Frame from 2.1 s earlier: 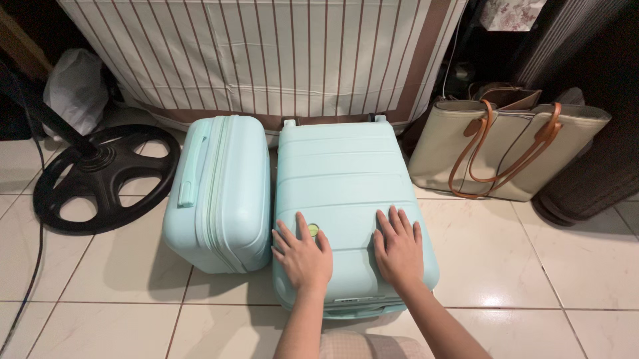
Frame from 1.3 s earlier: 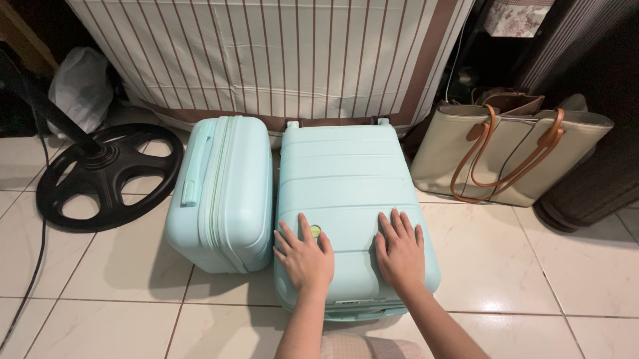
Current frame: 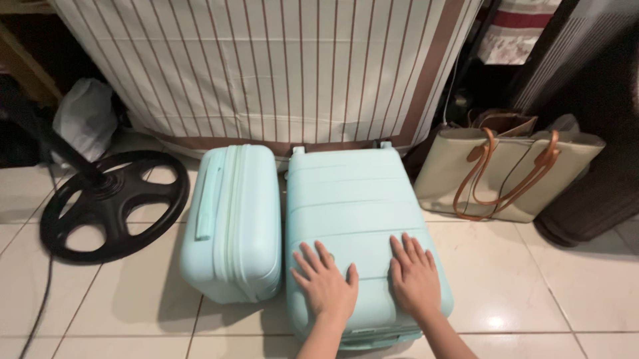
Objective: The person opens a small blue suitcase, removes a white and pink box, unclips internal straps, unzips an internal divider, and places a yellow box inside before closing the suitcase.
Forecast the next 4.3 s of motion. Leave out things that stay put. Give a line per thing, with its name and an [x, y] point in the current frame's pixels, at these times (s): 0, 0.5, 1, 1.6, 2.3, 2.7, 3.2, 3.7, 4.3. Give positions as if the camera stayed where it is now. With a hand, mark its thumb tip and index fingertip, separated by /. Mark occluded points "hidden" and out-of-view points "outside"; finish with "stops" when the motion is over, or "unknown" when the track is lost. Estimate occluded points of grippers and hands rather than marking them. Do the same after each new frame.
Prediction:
small light blue suitcase: [233, 221] [233, 221] [238, 218] [240, 214] [386, 196] [369, 202] [377, 220] [376, 217] [372, 199]
left hand: [351, 267]/[315, 243] [315, 224]/[296, 203] [240, 183]/[205, 176] [246, 156]/[231, 144] [361, 128]/[363, 119] [294, 163]/[295, 160] [290, 209]/[291, 207] [313, 176]/[307, 160] [259, 189]/[256, 179]
right hand: [394, 261]/[395, 237] [327, 238]/[333, 207] [265, 206]/[273, 184] [278, 189]/[288, 179] [446, 120]/[432, 132] [371, 153]/[387, 124] [342, 191]/[357, 159] [366, 181]/[385, 150] [339, 175]/[348, 148]

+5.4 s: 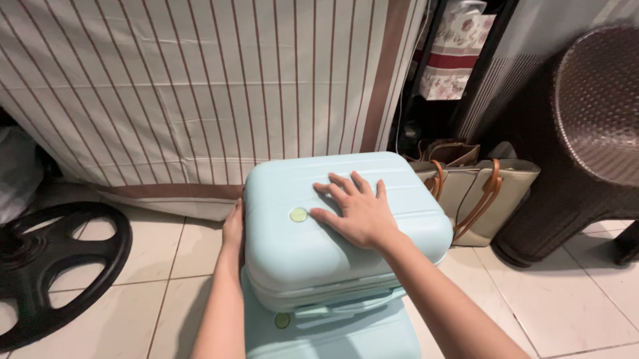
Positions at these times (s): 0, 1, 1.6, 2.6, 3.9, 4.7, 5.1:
small light blue suitcase: [342, 231] [328, 228] [326, 230] [324, 230] [292, 220] [302, 219] [298, 218]
left hand: [240, 200]/[251, 194] [330, 197]/[294, 176] [317, 204]/[293, 172] [330, 189]/[290, 165] [360, 153]/[325, 132] [392, 171]/[345, 154] [400, 214]/[363, 159]
right hand: [313, 214]/[319, 186] [358, 193]/[386, 183] [383, 219]/[371, 197] [358, 183]/[365, 174] [386, 204]/[387, 209] [421, 245]/[409, 250] [407, 218]/[403, 215]

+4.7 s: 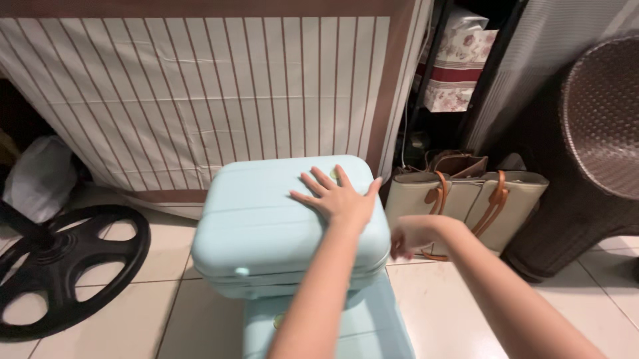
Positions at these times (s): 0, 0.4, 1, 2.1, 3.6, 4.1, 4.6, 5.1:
small light blue suitcase: [292, 225] [287, 224] [312, 222] [310, 240] [311, 233] [316, 238] stops
left hand: [375, 182]/[333, 165] [381, 223]/[348, 170] [357, 189]/[328, 166] [355, 218]/[338, 180] [376, 204]/[348, 172] [375, 250]/[367, 201] [334, 201]/[337, 189] [292, 198]/[260, 184]
right hand: [406, 255]/[395, 259] [394, 228]/[391, 225] [405, 271]/[404, 274] [410, 215]/[409, 214] [426, 244]/[419, 242] [404, 227]/[396, 226] [332, 196]/[335, 182] [316, 199]/[348, 173]

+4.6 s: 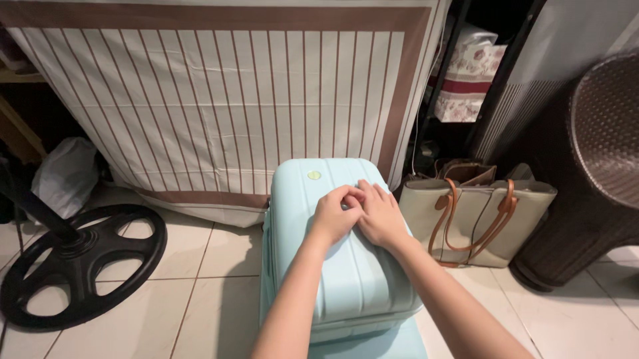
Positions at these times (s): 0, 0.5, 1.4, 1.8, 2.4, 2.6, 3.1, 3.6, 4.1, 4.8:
small light blue suitcase: [341, 247] [340, 246] [348, 244] [348, 263] [343, 270] [346, 267] [344, 256] [351, 260] [352, 264] [356, 265]
black buckled suitcase straps: hidden hidden hidden [293, 351] [293, 351] [293, 351] [293, 351] [293, 351] [293, 351] [260, 233]
left hand: [358, 210]/[360, 199] [316, 206]/[285, 191] [289, 185]/[296, 181] [276, 170]/[311, 163] [278, 256]/[270, 229] [268, 259]/[258, 239] [224, 255]/[224, 237] [214, 251]/[213, 233] [222, 251]/[218, 232] [247, 251]/[257, 235]
right hand: [354, 205]/[356, 191] [341, 207]/[370, 183] [362, 186]/[384, 174] [292, 225]/[307, 156] [328, 212]/[330, 163] [359, 191]/[357, 149] [487, 178]/[467, 153] [478, 249]/[472, 257] [453, 237]/[464, 247] [287, 238]/[307, 235]

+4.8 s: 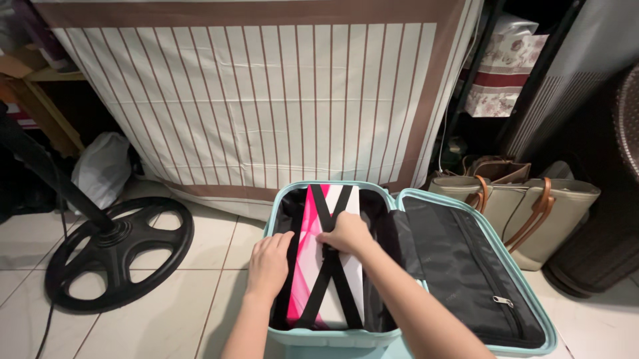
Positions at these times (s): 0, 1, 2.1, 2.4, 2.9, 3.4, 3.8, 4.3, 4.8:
black buckled suitcase straps: [330, 247] [320, 241] [323, 241] [322, 236] [326, 238] [327, 230] [328, 232] [331, 232] [326, 237]
left hand: [281, 250]/[290, 233] [331, 248]/[316, 236] [319, 238]/[316, 237] [308, 228]/[313, 231] [331, 222]/[315, 227] [319, 220]/[330, 216] [322, 219]/[334, 223] [324, 219]/[334, 222] [316, 216]/[328, 219]
right hand: [320, 236]/[340, 234] [321, 222]/[332, 235] [315, 229]/[334, 245] [320, 245]/[327, 241] [321, 247]/[322, 247] [329, 235]/[325, 240] [328, 239]/[324, 239] [331, 240]/[325, 237] [327, 256]/[323, 249]

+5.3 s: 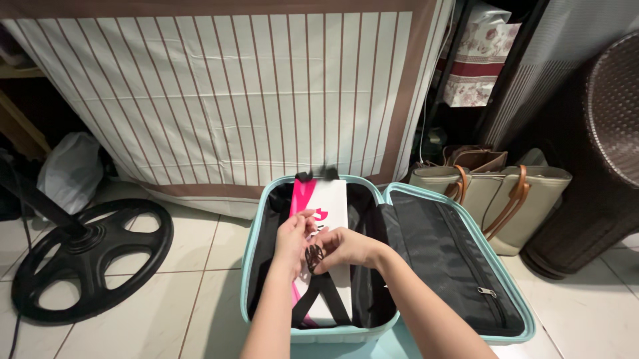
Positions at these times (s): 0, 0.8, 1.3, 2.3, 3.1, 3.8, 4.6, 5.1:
small light blue suitcase: [382, 259] [382, 259] [382, 259] [382, 259] [366, 213] [344, 192] [370, 194] [360, 202]
white and pink box: [319, 252] [330, 248] [335, 241] [308, 207] [216, 244] [248, 260] [251, 227] [251, 227]
black buckled suitcase straps: [316, 259] [352, 270] [352, 270] [352, 270] hidden hidden hidden hidden
left hand: [303, 214]/[315, 210] [315, 228]/[299, 241] [314, 240]/[315, 234] [280, 208]/[301, 208] [191, 247]/[202, 258] [233, 274]/[237, 273] [290, 193]/[283, 174] [261, 228]/[257, 195]
right hand: [320, 270]/[312, 259] [343, 234]/[335, 233] [351, 225]/[333, 232] [318, 289]/[320, 250] [315, 294]/[294, 225] [305, 282]/[292, 221] [305, 279]/[288, 230] [321, 168]/[336, 171]

